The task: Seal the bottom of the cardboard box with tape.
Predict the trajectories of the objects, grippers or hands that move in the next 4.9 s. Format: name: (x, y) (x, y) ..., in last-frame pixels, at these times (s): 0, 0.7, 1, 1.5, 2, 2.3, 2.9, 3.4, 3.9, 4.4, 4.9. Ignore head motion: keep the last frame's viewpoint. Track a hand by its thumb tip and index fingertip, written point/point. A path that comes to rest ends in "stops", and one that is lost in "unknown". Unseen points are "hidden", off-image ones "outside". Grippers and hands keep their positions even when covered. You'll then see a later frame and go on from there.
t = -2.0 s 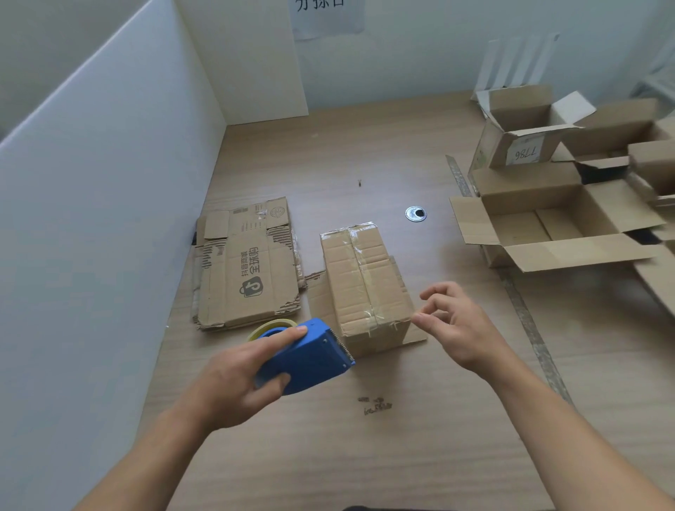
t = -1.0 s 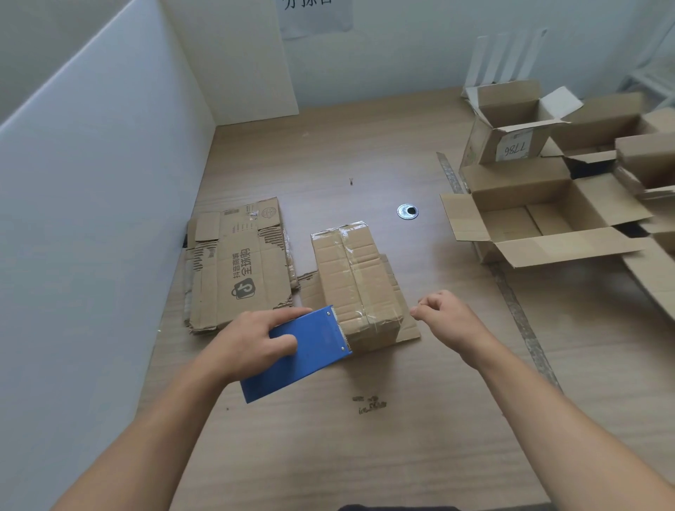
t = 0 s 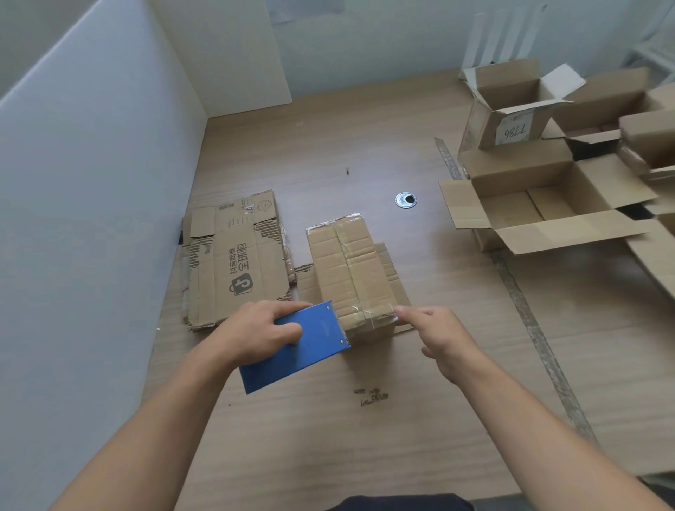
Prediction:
blue tape dispenser: (294, 347) (298, 345) (297, 347) (292, 344) (268, 354) (287, 341) (256, 369) (243, 378) stops
cardboard box with white shipping label: (351, 278) (350, 277) (347, 275) (347, 275) (345, 275) (346, 276) (344, 278) (338, 284) stops
left hand: (295, 331)/(318, 305) (297, 332)/(323, 307) (297, 334)/(324, 312) (287, 336)/(318, 310) (271, 338)/(293, 313) (291, 323)/(303, 292) (264, 383)/(257, 337) (273, 363)/(261, 346) (316, 329)/(317, 342) (317, 335)/(323, 334) (329, 337)/(316, 345)
right hand: (392, 311)/(390, 325) (400, 312)/(384, 290) (388, 313)/(377, 296) (367, 311)/(354, 297) (367, 314)/(353, 298) (365, 316)/(352, 300) (361, 323)/(351, 303) (355, 331)/(346, 310) stops

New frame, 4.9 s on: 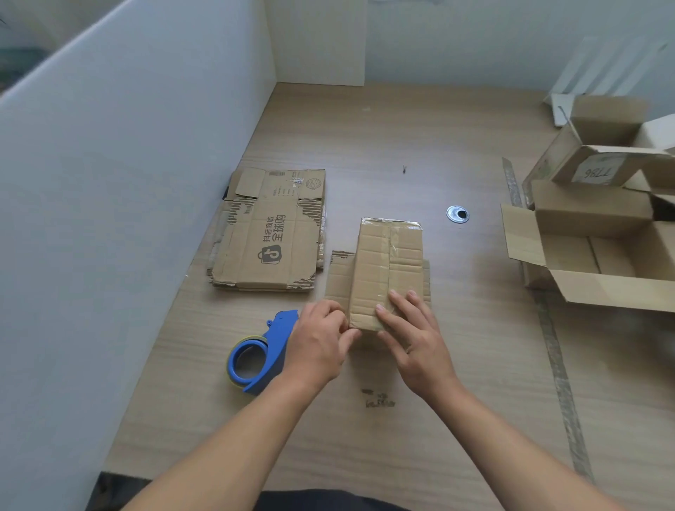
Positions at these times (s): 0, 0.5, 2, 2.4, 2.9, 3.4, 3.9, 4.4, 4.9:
cardboard box with white shipping label: (385, 280) (385, 279) (399, 309) (387, 327) (391, 331) (393, 338) stops
left hand: (355, 331)/(341, 335) (349, 333)/(339, 329) (364, 307)/(359, 307) (377, 307)/(339, 291) (339, 298)/(336, 286) (344, 301)/(341, 279) (343, 292)/(344, 278) (338, 283)/(349, 281) (351, 325)/(336, 286)
right hand: (383, 329)/(377, 308) (381, 326)/(377, 307) (429, 275)/(455, 251) (399, 299)/(448, 291) (445, 297)/(452, 306) (443, 304)/(443, 288) (448, 288)/(448, 294) (452, 289)/(438, 298) (443, 344)/(454, 309)

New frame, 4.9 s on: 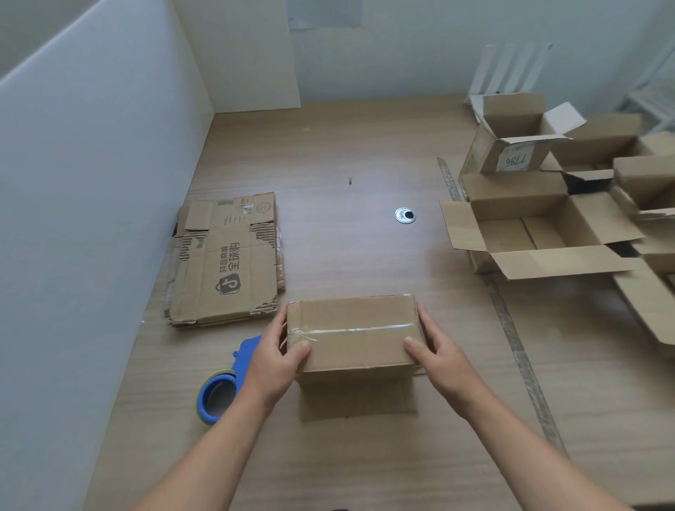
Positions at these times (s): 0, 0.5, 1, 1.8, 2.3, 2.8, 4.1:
cardboard box with white shipping label: (355, 348) (353, 347) (356, 346) (354, 344) (353, 343) (359, 314) (369, 313)
left hand: (312, 340)/(295, 305) (303, 338)/(282, 316) (308, 359)/(283, 323) (332, 324)/(285, 303) (301, 320)/(295, 318) (293, 306)/(289, 297) (303, 347)/(305, 321)
right hand: (404, 341)/(410, 306) (401, 348)/(419, 309) (407, 357)/(414, 329) (380, 311)/(420, 287) (388, 315)/(404, 297) (422, 297)/(420, 282) (414, 340)/(426, 317)

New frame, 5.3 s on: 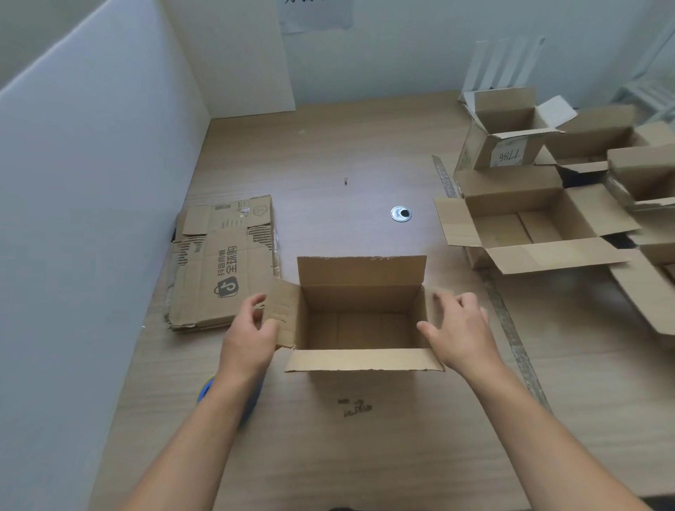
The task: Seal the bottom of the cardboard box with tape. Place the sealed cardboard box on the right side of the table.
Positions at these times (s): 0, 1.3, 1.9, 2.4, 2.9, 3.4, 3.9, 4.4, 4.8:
cardboard box with white shipping label: (362, 318) (361, 320) (357, 329) (362, 329) (364, 325) (438, 348) (542, 327) (546, 293) (563, 291)
left hand: (278, 318)/(272, 294) (314, 346)/(315, 310) (321, 381)/(323, 357) (320, 365)/(322, 355) (323, 390)/(327, 363) (366, 411)/(372, 389) (454, 364)/(457, 344) (518, 329)/(513, 312) (495, 322)/(488, 306)
right hand: (421, 321)/(437, 298) (401, 302)/(401, 274) (378, 284)/(378, 276) (380, 284)/(381, 288) (372, 384)/(371, 345) (459, 427)/(452, 411) (588, 376)/(574, 361) (614, 325)/(596, 313) (603, 308)/(585, 290)

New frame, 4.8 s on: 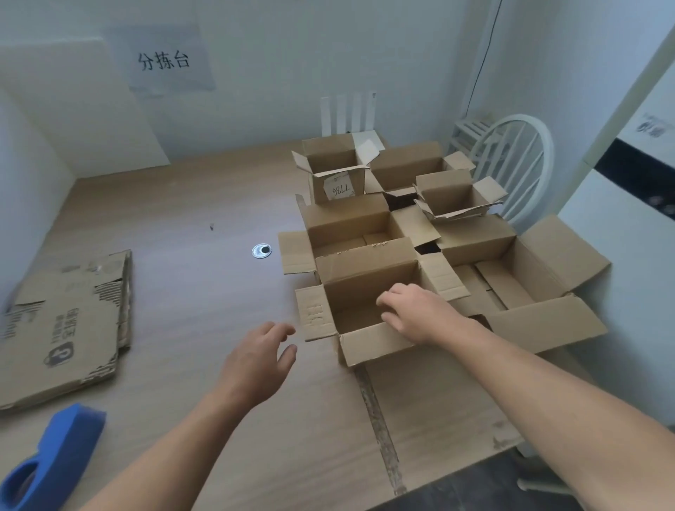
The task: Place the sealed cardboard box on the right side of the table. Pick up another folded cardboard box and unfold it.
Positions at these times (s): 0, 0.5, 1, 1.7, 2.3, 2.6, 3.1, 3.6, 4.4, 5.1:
cardboard box with black bag logo: (61, 329) (61, 329) (61, 329) (64, 318) (81, 296) (122, 355) (149, 402) (128, 409) (148, 403) (136, 369)
left hand: (292, 341)/(293, 328) (143, 373)/(144, 362) outside/(4, 388) (32, 406)/(37, 384) outside (3, 380)/outside (37, 449)/(47, 388) (29, 474)/(61, 435) (85, 420)/(71, 393) (39, 399)/(68, 394)
right hand: (382, 311)/(375, 298) (211, 334)/(221, 324) (75, 365)/(92, 353) (97, 345)/(112, 340) (171, 304)/(159, 291) (225, 324)/(204, 313) (216, 380)/(205, 342) (175, 398)/(192, 373) (193, 375)/(215, 363) (158, 395)/(159, 325)

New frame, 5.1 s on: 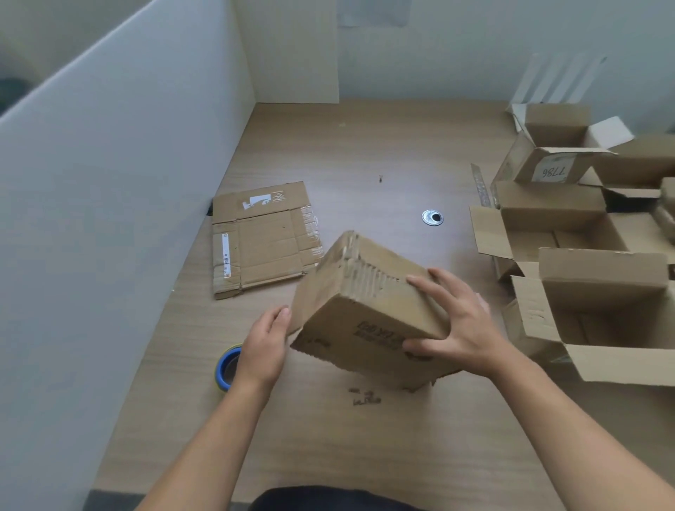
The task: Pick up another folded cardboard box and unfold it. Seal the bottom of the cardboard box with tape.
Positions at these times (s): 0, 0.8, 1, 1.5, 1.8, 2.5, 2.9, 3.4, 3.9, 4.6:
blue tape dispenser: (232, 367) (232, 367) (232, 367) (232, 367) (246, 348) (263, 318) (319, 343) (321, 352) stops
cardboard box with black bag logo: (374, 311) (375, 358) (365, 392) (367, 386) (362, 367) (346, 367) (355, 376) stops
left hand: (288, 308)/(299, 309) (305, 358)/(289, 344) (299, 380)/(279, 369) (296, 389)/(288, 379) (261, 370)/(253, 348) (251, 335)/(248, 288) (313, 363)/(336, 345) (301, 370)/(339, 360) (291, 368)/(343, 365) (300, 362)/(346, 369)
right hand: (406, 346)/(407, 276) (392, 394)/(389, 319) (368, 443)/(368, 359) (371, 437)/(363, 357) (354, 386)/(355, 329) (351, 356)/(348, 325) (371, 342)/(365, 314) (368, 341)/(358, 317) (345, 332)/(337, 335) (343, 336)/(347, 335)

